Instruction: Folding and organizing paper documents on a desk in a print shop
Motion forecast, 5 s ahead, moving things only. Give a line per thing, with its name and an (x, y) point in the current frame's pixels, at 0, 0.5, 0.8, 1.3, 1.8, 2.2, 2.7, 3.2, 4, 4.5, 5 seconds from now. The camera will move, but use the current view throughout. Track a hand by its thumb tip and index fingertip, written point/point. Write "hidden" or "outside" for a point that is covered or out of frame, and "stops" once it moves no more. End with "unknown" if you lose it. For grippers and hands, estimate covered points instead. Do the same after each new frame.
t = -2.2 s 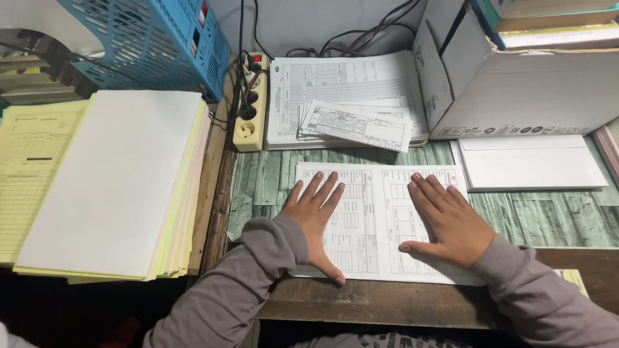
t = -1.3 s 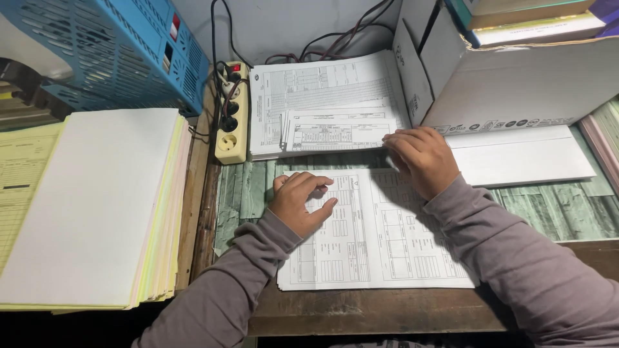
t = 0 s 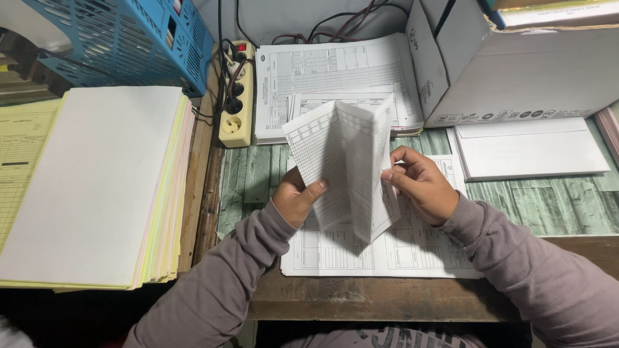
white grid form with fold creases: (346, 166) (342, 152) (363, 158) (390, 208) (383, 216) (383, 218) (380, 216) (382, 214) (382, 214) (389, 215) (388, 207)
left hand: (326, 183)/(328, 161) (294, 177)/(292, 168) (300, 160)/(287, 130) (307, 198)/(300, 138) (305, 211)/(314, 193) (331, 216)/(312, 194) (331, 217)/(333, 183) (370, 248)/(371, 187) (341, 258)/(325, 169) (445, 278)/(422, 188) (379, 246)/(343, 173)
right hand: (384, 173)/(388, 170) (419, 149)/(432, 127) (438, 158)/(421, 143) (461, 214)/(441, 179) (461, 224)/(437, 193) (426, 222)/(436, 192) (405, 205)/(415, 179) (369, 220)/(370, 174) (395, 224)/(406, 171) (402, 221)/(407, 173) (402, 217)/(408, 169)

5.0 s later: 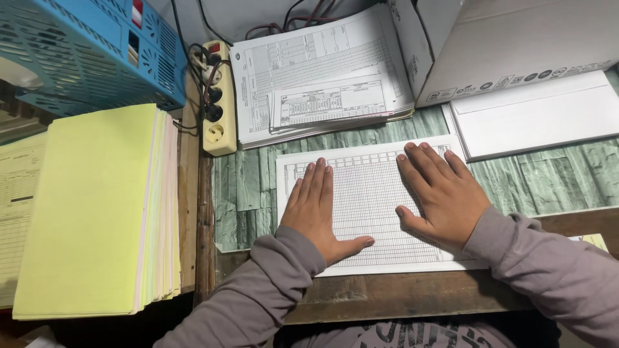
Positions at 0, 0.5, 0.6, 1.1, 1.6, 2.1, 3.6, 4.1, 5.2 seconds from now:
white grid form with fold creases: (375, 205) (371, 206) (370, 209) (370, 209) (368, 209) (369, 209) (379, 214) (376, 219) (381, 193)
stack of white printed forms: hidden hidden hidden hidden hidden hidden (380, 221) (378, 222) (382, 199)
left hand: (373, 244)/(329, 171) (344, 232)/(325, 170) (359, 247)/(327, 170) (348, 257)/(309, 170) (359, 251)/(330, 174) (372, 269)/(364, 190) (336, 203)/(305, 171) (337, 208)/(310, 169) (301, 196)/(285, 165)
right hand: (396, 210)/(398, 158) (329, 244)/(315, 189) (342, 240)/(340, 181) (393, 228)/(402, 166) (395, 228)/(407, 166) (370, 256)/(359, 189) (451, 176)/(456, 139) (453, 169)/(468, 145) (456, 176)/(456, 148)

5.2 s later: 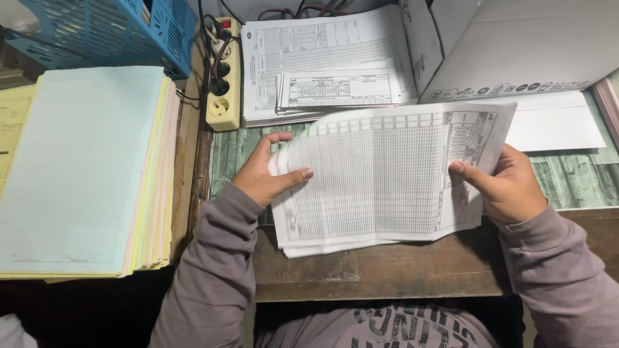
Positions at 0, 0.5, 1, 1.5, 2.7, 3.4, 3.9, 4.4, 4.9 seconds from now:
white grid form with fold creases: (385, 176) (407, 127) (381, 118) (358, 182) (352, 190) (358, 199) stops
white grid form with fold creases: (339, 88) (339, 88) (339, 88) (339, 88) (339, 88) (335, 93) (332, 97) (337, 140) (339, 140)
stack of white printed forms: (385, 182) (402, 131) (381, 122) (358, 186) (357, 199) stops
left hand: (308, 171)/(292, 142) (299, 163)/(270, 138) (289, 156)/(276, 134) (282, 182)/(260, 146) (358, 222)/(344, 157) (345, 177)/(327, 137) (332, 161)/(320, 154) (327, 156)/(325, 153) (326, 155)/(311, 146)
right hand: (455, 166)/(455, 141) (464, 163)/(488, 134) (457, 161)/(484, 128) (430, 187)/(440, 134) (353, 207)/(360, 154) (396, 118)/(383, 97) (389, 124)/(386, 119) (360, 163)/(361, 145) (365, 147)/(370, 109)

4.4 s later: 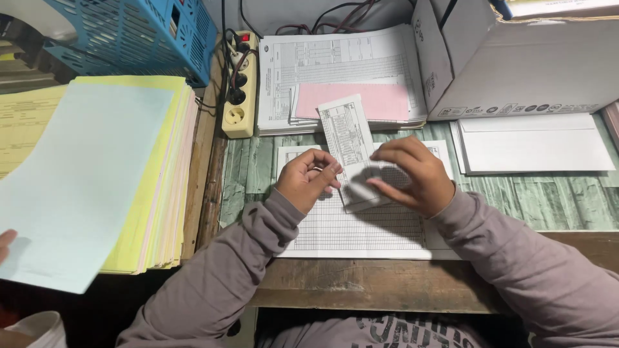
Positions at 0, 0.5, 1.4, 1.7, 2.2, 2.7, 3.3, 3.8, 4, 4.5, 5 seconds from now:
white grid form with fold creases: (350, 153) (352, 153) (357, 169) (357, 163) (352, 151) (353, 144) (373, 194) (374, 200) (372, 199) stops
left hand: (338, 167)/(336, 164) (337, 166)/(323, 156) (347, 179)/(337, 163) (335, 177)/(338, 165) (306, 160)/(307, 173) (294, 161)/(286, 113) (308, 193)/(278, 120) (308, 199)/(293, 147) (309, 198)/(291, 150) (329, 192)/(327, 176) (336, 200)/(361, 178)
right hand: (370, 175)/(372, 157) (375, 160)/(381, 123) (396, 162)/(373, 140) (371, 170)/(367, 159) (403, 149)/(401, 139) (414, 139)/(425, 105) (448, 201)/(429, 166) (445, 203)/(426, 161) (437, 210)/(425, 162) (401, 181)/(422, 167) (392, 190)/(371, 158)

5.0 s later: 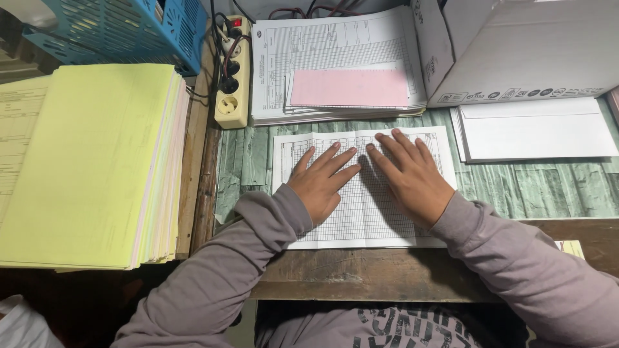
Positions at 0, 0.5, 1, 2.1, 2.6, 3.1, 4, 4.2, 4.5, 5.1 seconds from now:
pink form with fold creases: (349, 88) (349, 88) (349, 88) (349, 90) (355, 119) (326, 149) (337, 156) (336, 153) (338, 139) (359, 112)
left hand: (332, 190)/(358, 167) (352, 226)/(345, 154) (320, 239)/(311, 142) (369, 215)/(363, 161) (346, 165)/(342, 156) (331, 156)/(329, 153) (323, 160)/(336, 140) (323, 166)/(334, 138) (301, 154)/(308, 160) (295, 150)/(299, 118)
right hand: (390, 180)/(368, 147) (366, 210)/(373, 153) (407, 244)/(389, 152) (401, 117)/(388, 105) (387, 157)/(390, 154) (353, 174)/(360, 137) (359, 157)/(363, 144) (367, 151)/(369, 145) (388, 135)/(393, 133) (436, 108)/(449, 80)

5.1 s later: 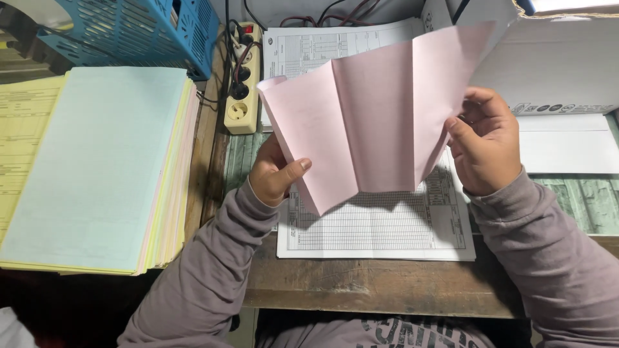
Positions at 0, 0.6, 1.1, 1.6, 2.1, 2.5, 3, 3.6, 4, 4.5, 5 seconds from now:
pink form with fold creases: (372, 124) (358, 175) (382, 167) (411, 172) (393, 150) (380, 206) (377, 195) stops
left hand: (307, 160)/(312, 127) (324, 221)/(361, 168) (345, 215)/(355, 181) (347, 189)/(341, 133) (297, 166)/(277, 110) (295, 213)/(312, 180) (294, 206)/(305, 178) (351, 197)/(302, 185) (341, 196)/(360, 171) (368, 227)/(371, 175) (354, 242)/(335, 155)
right hand: (449, 121)/(463, 94) (369, 237)/(384, 149) (416, 183)/(401, 156) (427, 152)/(410, 136) (455, 142)/(459, 115) (446, 200)/(443, 132) (441, 182)/(428, 160) (403, 187)/(432, 173) (397, 193)/(414, 155) (387, 200)/(379, 162) (393, 220)/(399, 159)

